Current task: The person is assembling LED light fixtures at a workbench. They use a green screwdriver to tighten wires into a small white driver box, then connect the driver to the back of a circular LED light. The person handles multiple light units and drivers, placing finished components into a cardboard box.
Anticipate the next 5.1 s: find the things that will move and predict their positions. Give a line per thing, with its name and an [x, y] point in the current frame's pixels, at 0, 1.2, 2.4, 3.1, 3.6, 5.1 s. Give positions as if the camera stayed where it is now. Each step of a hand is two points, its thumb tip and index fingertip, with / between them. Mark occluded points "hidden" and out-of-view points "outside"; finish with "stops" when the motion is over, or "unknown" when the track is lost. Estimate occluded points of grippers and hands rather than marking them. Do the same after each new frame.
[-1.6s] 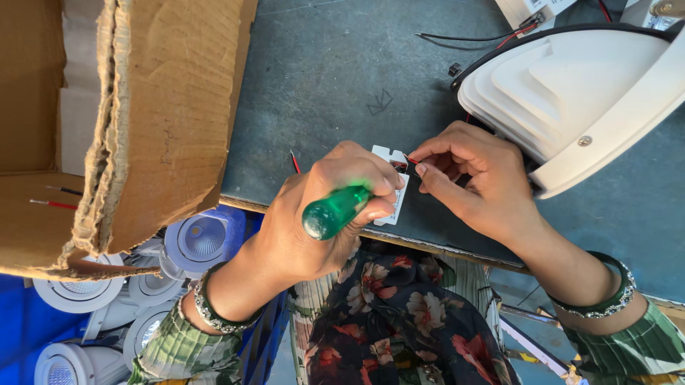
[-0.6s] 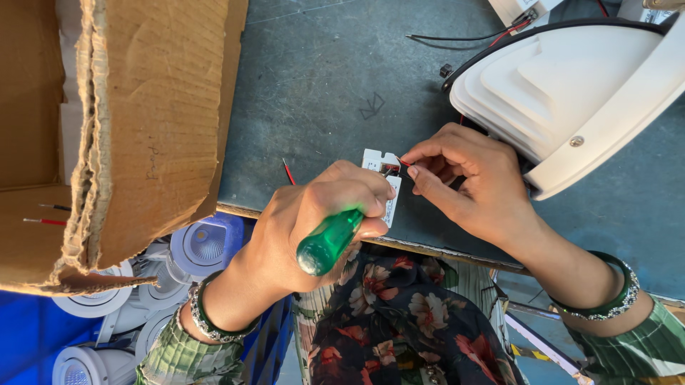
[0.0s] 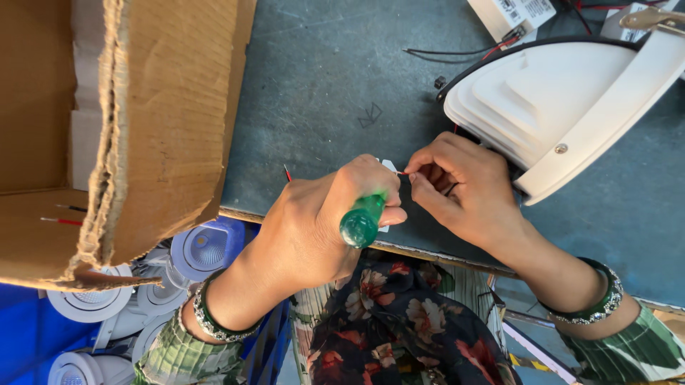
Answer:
green-handled screwdriver: [366, 216] [366, 215] [366, 208] [366, 210] [367, 214] [344, 211]
left hand: [397, 215]/[383, 177] [386, 205]/[376, 185] [388, 204]/[375, 182] [389, 210]/[374, 183] [389, 210]/[373, 189] [392, 221]/[372, 197]

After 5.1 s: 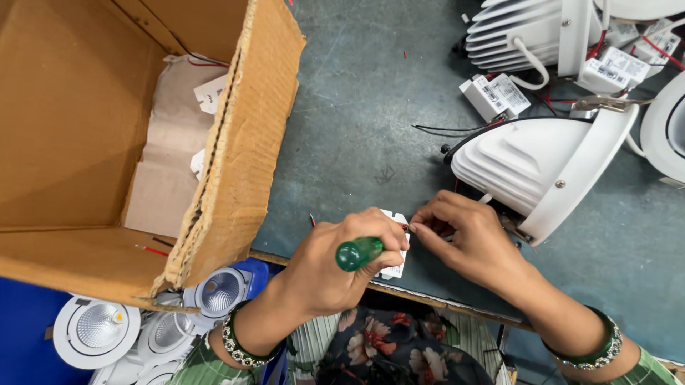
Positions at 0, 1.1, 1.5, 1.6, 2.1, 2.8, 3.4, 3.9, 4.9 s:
green-handled screwdriver: [366, 250] [371, 255] [360, 263] [359, 259] [363, 263] [371, 264] [403, 267] [351, 248] [322, 196]
small white driver box: [392, 245] [392, 245] [392, 245] [392, 245] [392, 245] [392, 245] [392, 245] [381, 268] [367, 258]
round white LED downlight: [541, 171] [541, 171] [541, 171] [541, 171] [541, 171] [541, 171] [541, 171] [541, 171] [542, 136]
left hand: [406, 262]/[391, 240] [400, 258]/[390, 238] [396, 264]/[388, 239] [393, 259]/[391, 244] [407, 263]/[388, 239] [409, 266]/[395, 240] [411, 263]/[411, 246] [380, 259]/[371, 235] [336, 206]/[328, 191]
right hand: [415, 228]/[417, 220] [414, 233]/[417, 227] [416, 230]/[420, 224] [417, 228]/[420, 223] [418, 233]/[420, 223] [418, 233]/[420, 223] [420, 240]/[423, 223] [411, 244]/[405, 234] unknown

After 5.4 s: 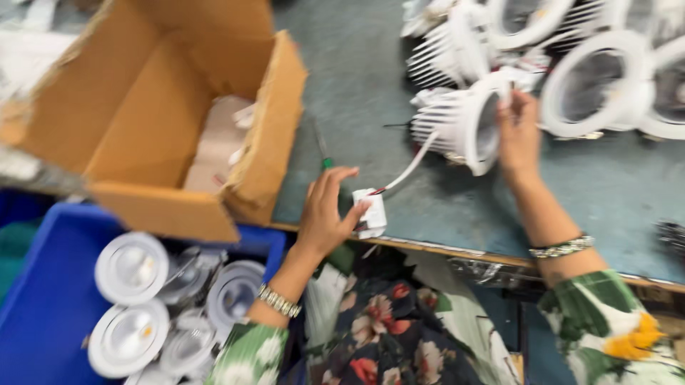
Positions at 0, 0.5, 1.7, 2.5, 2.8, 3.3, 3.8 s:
small white driver box: [370, 213] [348, 214] [433, 191] [415, 179] [416, 175] [406, 170] [403, 174]
round white LED downlight: [468, 125] [448, 142] hidden [533, 159] [530, 157] [526, 150] [521, 148]
left hand: [370, 206]/[354, 172] [373, 221]/[359, 187] [434, 209]/[442, 190] [430, 185]/[425, 159] [431, 184]/[429, 162] [412, 166]/[413, 147] [406, 160]/[405, 152]
right hand: [501, 105]/[511, 94] [473, 128]/[500, 99] unknown

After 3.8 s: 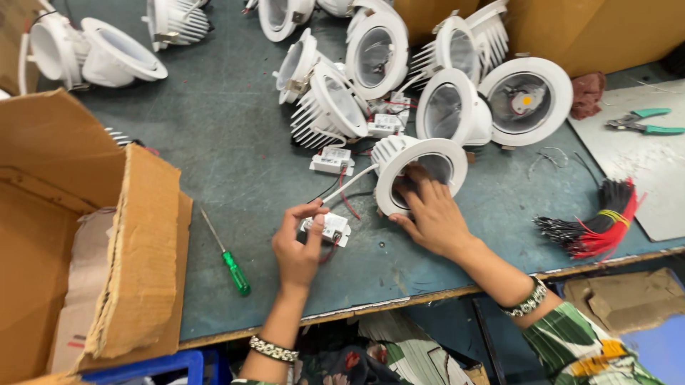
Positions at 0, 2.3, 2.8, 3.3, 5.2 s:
small white driver box: [327, 228] hidden [348, 145] stops
round white LED downlight: [420, 175] [428, 158] stops
round white LED downlight: [285, 15] outside [232, 60] [249, 161] [257, 152]
left hand: [322, 218]/[318, 211] [308, 30]/[311, 24] [239, 96]/[239, 80] [285, 216]/[274, 192] [289, 273]/[282, 259]

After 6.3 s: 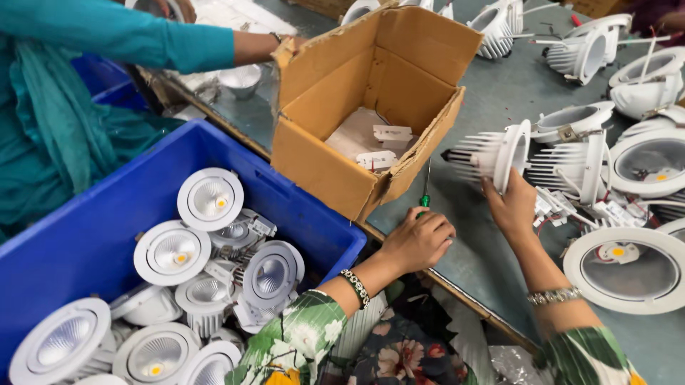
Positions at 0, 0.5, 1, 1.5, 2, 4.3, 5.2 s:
round white LED downlight: [495, 156] [555, 269] [541, 258] [558, 255] [558, 255] [541, 257] [590, 270]
left hand: [449, 244]/[449, 236] [442, 245]/[442, 235] [448, 241]/[449, 229] [443, 233]/[443, 219] [452, 250]/[457, 235] [464, 269]/[462, 262] [464, 272]/[467, 245]
right hand: [484, 178]/[497, 176] [538, 301]/[555, 291] [483, 277]/[534, 256] [455, 230]/[489, 201] [518, 282]/[507, 260] [538, 222]/[556, 204] [513, 248]/[520, 220]

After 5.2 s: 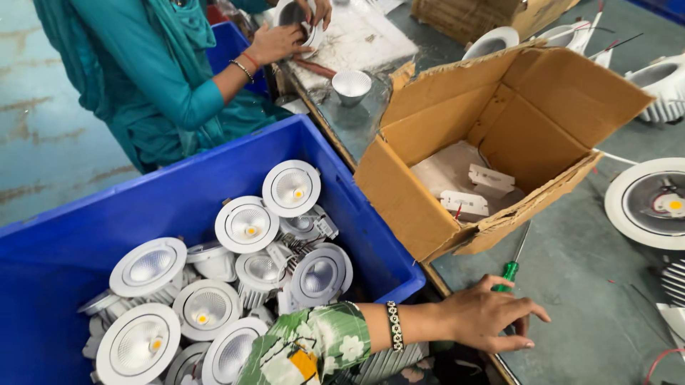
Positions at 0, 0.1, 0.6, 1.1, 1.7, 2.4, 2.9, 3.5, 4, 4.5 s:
left hand: [527, 346]/[539, 318] [526, 342]/[537, 313] [520, 323]/[533, 303] [569, 348]/[570, 320] [575, 339]/[564, 330] [561, 326]/[559, 321] [561, 328]/[557, 321] [554, 340]/[548, 331] [555, 336]/[546, 332] [557, 332]/[559, 324]
right hand: [603, 344]/[622, 314] [608, 354]/[624, 322] [637, 376]/[630, 347] [594, 353]/[592, 332] [595, 349]/[596, 346] [580, 343]/[585, 331] [577, 342]/[583, 334] [566, 354]/[575, 348] [567, 344]/[575, 344] [563, 346]/[571, 343]

